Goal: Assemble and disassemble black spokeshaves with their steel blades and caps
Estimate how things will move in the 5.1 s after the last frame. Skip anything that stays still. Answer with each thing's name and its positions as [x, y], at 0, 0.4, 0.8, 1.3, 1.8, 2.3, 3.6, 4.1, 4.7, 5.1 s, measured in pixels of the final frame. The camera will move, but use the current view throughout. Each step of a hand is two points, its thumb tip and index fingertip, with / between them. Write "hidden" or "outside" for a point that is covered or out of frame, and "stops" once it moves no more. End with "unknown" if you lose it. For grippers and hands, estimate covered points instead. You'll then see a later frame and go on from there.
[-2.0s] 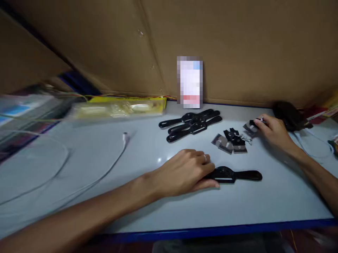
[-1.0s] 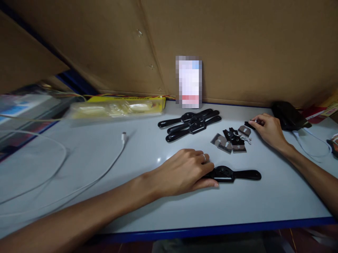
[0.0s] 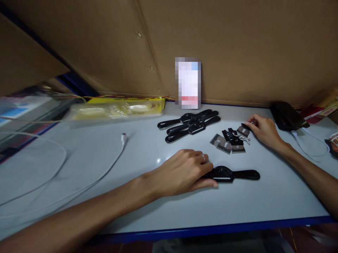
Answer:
black spokeshave body: [222, 174] [222, 174] [217, 161] [216, 159] [199, 130] [200, 132] stops
black spokeshave body: [187, 117] [187, 117] [187, 117] [187, 117] [187, 117] [187, 117] [196, 118] [228, 175] [224, 176] [223, 176]
left hand: [219, 185]/[200, 175] [219, 186]/[200, 175] [215, 170]/[196, 163] [211, 162]/[194, 165] [194, 137]/[181, 143] [190, 133]/[180, 137] [181, 124]/[182, 122] [208, 170]/[210, 175] [214, 178]/[209, 174] [216, 185]/[206, 174]
right hand: [246, 123]/[248, 124] [254, 116]/[250, 119] [251, 119]/[260, 129] [250, 120]/[260, 130] [250, 122]/[257, 131] [250, 122]/[258, 131] [249, 122]/[257, 131] [251, 119]/[254, 128] [236, 144]/[233, 137] [236, 147]/[240, 143]

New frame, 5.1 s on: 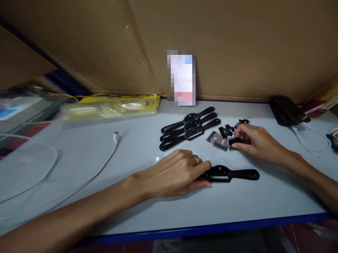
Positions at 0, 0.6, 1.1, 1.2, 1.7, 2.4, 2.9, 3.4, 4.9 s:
black spokeshave cap: [236, 142] [221, 170] [221, 176] [221, 176] [221, 176] [221, 178] [221, 175] stops
slotted steel blade: [233, 146] [233, 146] [233, 146] [234, 144] [236, 148] [221, 165] [219, 167] stops
small silver thumbscrew: hidden hidden [238, 135] [238, 135] [238, 135] [238, 135] [238, 135] hidden [232, 149]
right hand: [234, 143]/[238, 139] [215, 168]/[220, 173] [241, 136]/[239, 140] [239, 141]/[233, 141] [235, 147]/[236, 144] [222, 162]/[221, 161] [224, 163]/[223, 167] [233, 144]/[230, 147] [229, 152]/[233, 153]

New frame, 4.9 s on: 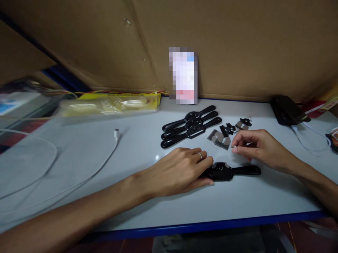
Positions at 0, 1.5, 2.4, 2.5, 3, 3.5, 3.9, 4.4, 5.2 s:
small silver thumbscrew: [234, 148] [217, 166] [216, 165] [216, 165] [215, 163] [217, 164] [217, 168] [218, 165] [219, 164]
right hand: [231, 150]/[234, 152] [217, 165]/[224, 170] [216, 165]/[220, 170] [216, 164]/[222, 169] [219, 159]/[225, 167] [220, 155]/[224, 163] [218, 167]/[218, 170] [220, 165]/[223, 169] [225, 171]/[221, 172]

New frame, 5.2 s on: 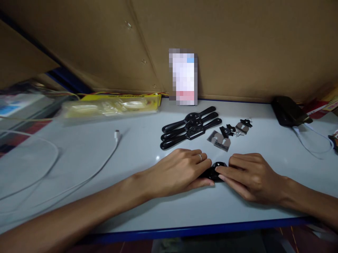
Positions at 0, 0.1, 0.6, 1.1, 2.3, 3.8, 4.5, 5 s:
left hand: [217, 183]/[201, 173] [217, 183]/[201, 173] [217, 183]/[201, 173] [216, 184]/[201, 172] [217, 185]/[201, 173] [216, 184]/[201, 172] [216, 184]/[201, 172] [212, 178]/[202, 170]
right hand: [224, 173]/[221, 175] [225, 170]/[222, 172] [223, 176]/[223, 177] [223, 178]/[224, 178] [223, 173]/[231, 178] [231, 167]/[224, 168] [232, 170]/[225, 174] [233, 174]/[233, 169]

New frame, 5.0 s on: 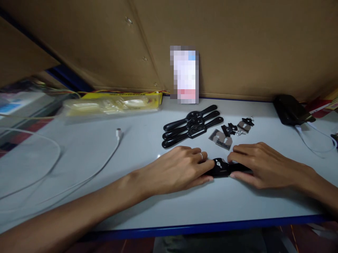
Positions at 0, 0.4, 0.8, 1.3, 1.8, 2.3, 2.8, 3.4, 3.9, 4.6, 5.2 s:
right hand: [235, 172]/[235, 168] [235, 171]/[222, 163] [236, 171]/[224, 166] [235, 170]/[224, 166] [228, 166]/[216, 165] [234, 172]/[221, 164] [233, 171]/[226, 165] [233, 169]/[230, 167] [233, 170]/[228, 166] [233, 171]/[223, 164] [235, 170]/[224, 163]

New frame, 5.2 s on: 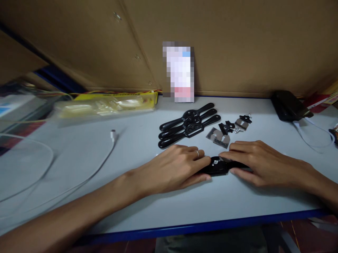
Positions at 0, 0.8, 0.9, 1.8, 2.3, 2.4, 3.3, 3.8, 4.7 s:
right hand: [233, 168]/[222, 162] [229, 162]/[222, 167] [229, 162]/[223, 167] [233, 170]/[220, 162] [233, 169]/[221, 163] [233, 169]/[221, 163] [232, 169]/[222, 164] [222, 164]/[209, 161] [222, 164]/[210, 162]

